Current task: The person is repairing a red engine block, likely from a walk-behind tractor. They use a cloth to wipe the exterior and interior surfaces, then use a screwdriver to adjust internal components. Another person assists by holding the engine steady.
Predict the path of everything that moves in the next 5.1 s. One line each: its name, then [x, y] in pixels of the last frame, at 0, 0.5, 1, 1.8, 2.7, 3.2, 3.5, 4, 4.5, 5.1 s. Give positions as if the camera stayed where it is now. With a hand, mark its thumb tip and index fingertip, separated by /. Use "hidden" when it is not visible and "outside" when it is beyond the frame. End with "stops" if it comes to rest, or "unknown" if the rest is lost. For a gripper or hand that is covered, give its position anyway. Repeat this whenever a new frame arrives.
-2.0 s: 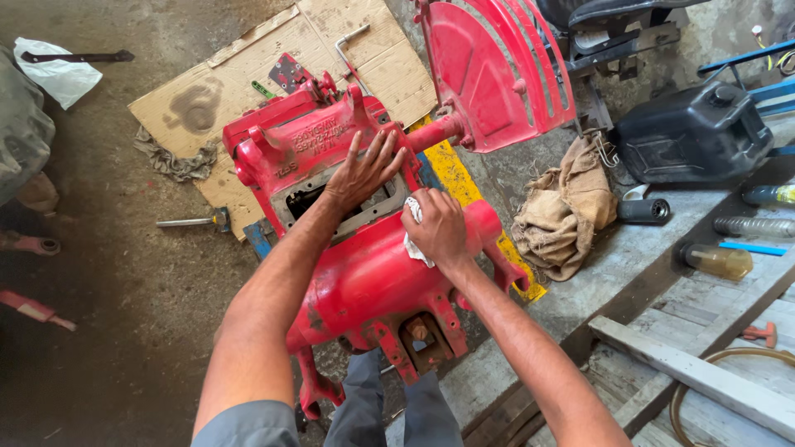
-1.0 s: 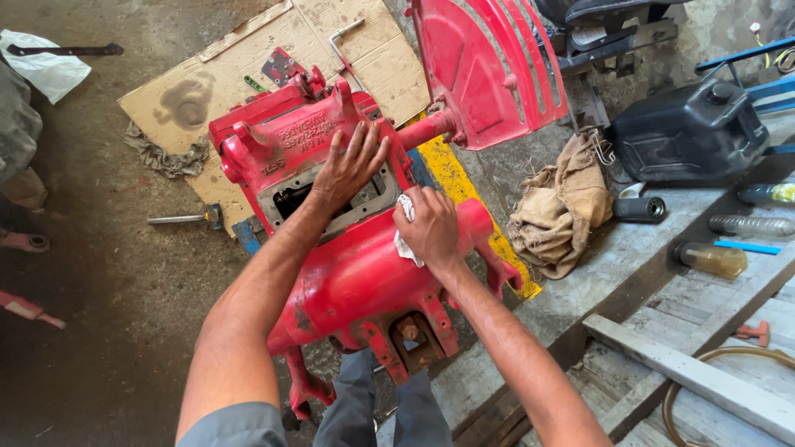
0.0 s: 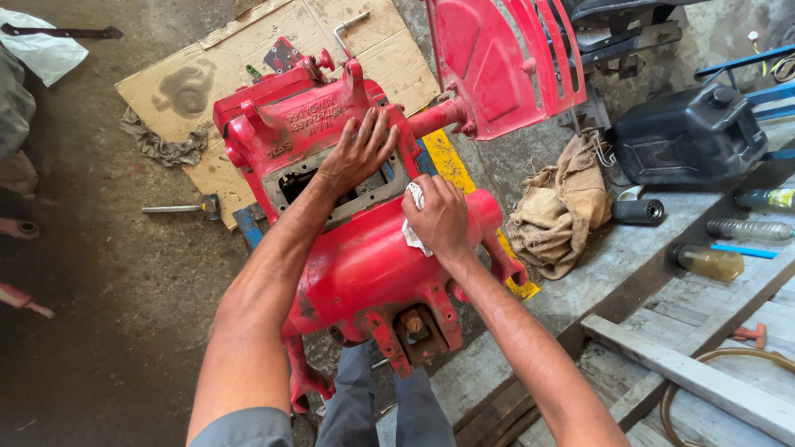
left hand: [383, 149]/[395, 124] [383, 146]/[396, 119] [370, 162]/[388, 132] [389, 173]/[378, 149] [379, 177]/[374, 160] [371, 182]/[374, 153] [376, 176]/[369, 162] [372, 158]/[365, 166] stops

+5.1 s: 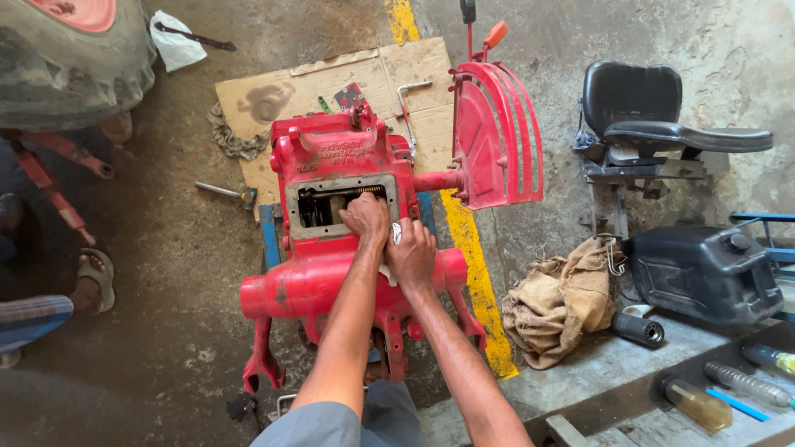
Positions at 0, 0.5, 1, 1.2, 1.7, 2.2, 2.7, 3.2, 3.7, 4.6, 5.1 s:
left hand: [382, 192]/[374, 199] [383, 192]/[373, 197] [370, 198]/[379, 200] [377, 202]/[385, 205] [385, 213]/[403, 210] [384, 219]/[400, 210] [385, 221]/[400, 213] [380, 221]/[394, 215] [382, 217]/[390, 215] [382, 219]/[383, 214] [383, 227]/[396, 206]
right hand: [393, 231]/[401, 229] [390, 229]/[394, 219] [389, 228]/[386, 225] [397, 202]/[391, 198] [386, 206]/[388, 193] [387, 215]/[391, 199] [388, 220]/[392, 204] [388, 225]/[393, 210] [391, 222]/[394, 210] [409, 201]/[409, 205] [377, 223]/[379, 222]

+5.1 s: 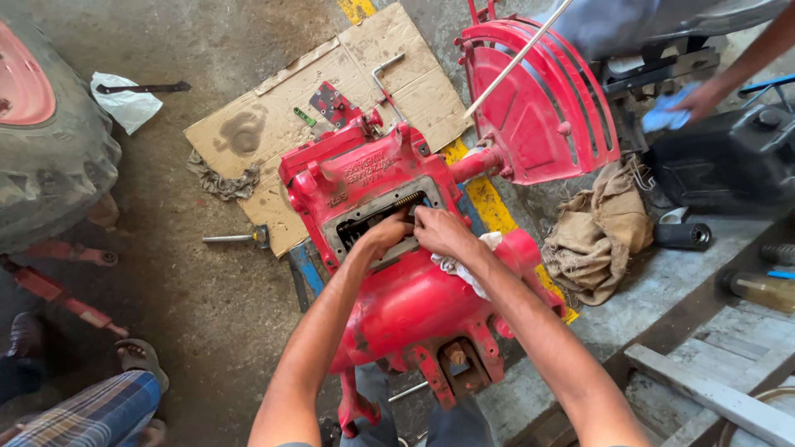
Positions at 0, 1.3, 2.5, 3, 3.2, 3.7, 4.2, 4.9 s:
small metal ring: hidden hidden [487, 350] outside hidden hidden hidden hidden
left hand: [425, 228]/[427, 200] [422, 224]/[431, 205] [478, 350]/[473, 352] outside outside outside [542, 430]/[536, 431] [528, 393]/[525, 394]
right hand: [417, 225]/[418, 223] [413, 221]/[413, 218] [503, 357]/[491, 355] outside outside outside [586, 429]/[583, 428] [561, 396]/[560, 393]

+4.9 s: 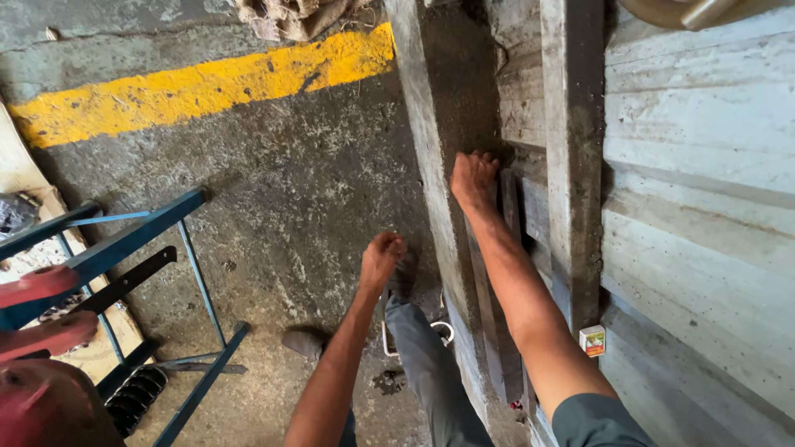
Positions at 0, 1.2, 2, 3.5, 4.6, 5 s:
left hand: [404, 226]/[409, 224] [509, 227]/[512, 227] [552, 323]/[548, 315] [412, 362]/[416, 332] outside outside
right hand: [454, 156]/[454, 150] [521, 223]/[526, 224] [563, 346]/[563, 339] [469, 354]/[465, 344] outside outside

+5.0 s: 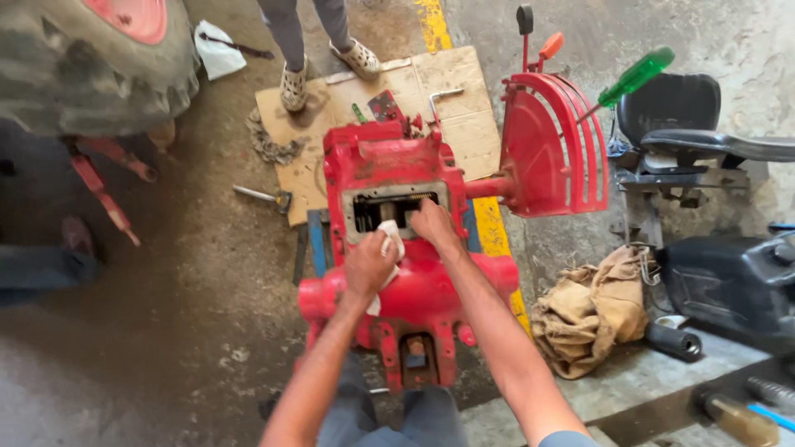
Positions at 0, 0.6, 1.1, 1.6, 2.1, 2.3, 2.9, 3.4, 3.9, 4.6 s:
white cloth: [389, 255] [396, 257] [395, 257] [396, 255] [415, 263] [456, 256] [430, 304] [400, 271] [398, 276] [397, 280]
long green-handled screwdriver: [614, 96] [614, 96] [614, 96] [614, 96] [614, 96] [614, 96] [614, 96] [632, 79] [613, 48] [420, 263]
left hand: [395, 241]/[386, 242] [409, 252]/[399, 250] [408, 253]/[398, 252] [410, 251]/[402, 250] [415, 260]/[430, 251] [430, 286]/[448, 275] [424, 254]/[443, 251] [401, 256]/[401, 254] [407, 271]/[400, 273] [405, 264]/[391, 234]
right hand: [412, 206]/[417, 198] [423, 220]/[412, 218] [419, 223]/[411, 223] [419, 220]/[416, 210] [427, 251]/[429, 237] [455, 232]/[452, 225] [448, 251]/[469, 222] [590, 46]/[682, 20] [718, 1]/[695, 22] [427, 288]/[429, 284]

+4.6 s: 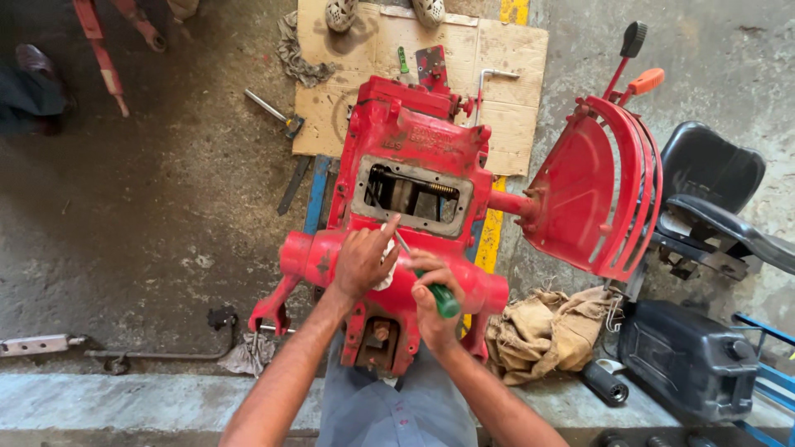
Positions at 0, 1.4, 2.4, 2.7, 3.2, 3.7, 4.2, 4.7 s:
white cloth: [386, 266] [411, 248] stops
long green-handled screwdriver: [419, 264] [443, 232] [443, 230] [449, 232] [446, 230] [447, 240] [448, 220] [452, 223]
left hand: [398, 248]/[395, 215] [424, 238]/[428, 213] [425, 237]/[431, 213] [427, 237]/[434, 216] [428, 240]/[434, 218] [425, 240]/[433, 221] [424, 239]/[430, 210] [427, 243]/[434, 212]
right hand: [415, 290]/[418, 285] [473, 257]/[464, 232] [461, 254]/[459, 227] [472, 257]/[468, 230] [465, 259]/[468, 249] [467, 250]/[465, 259] [469, 245]/[475, 229] [469, 245]/[479, 230]

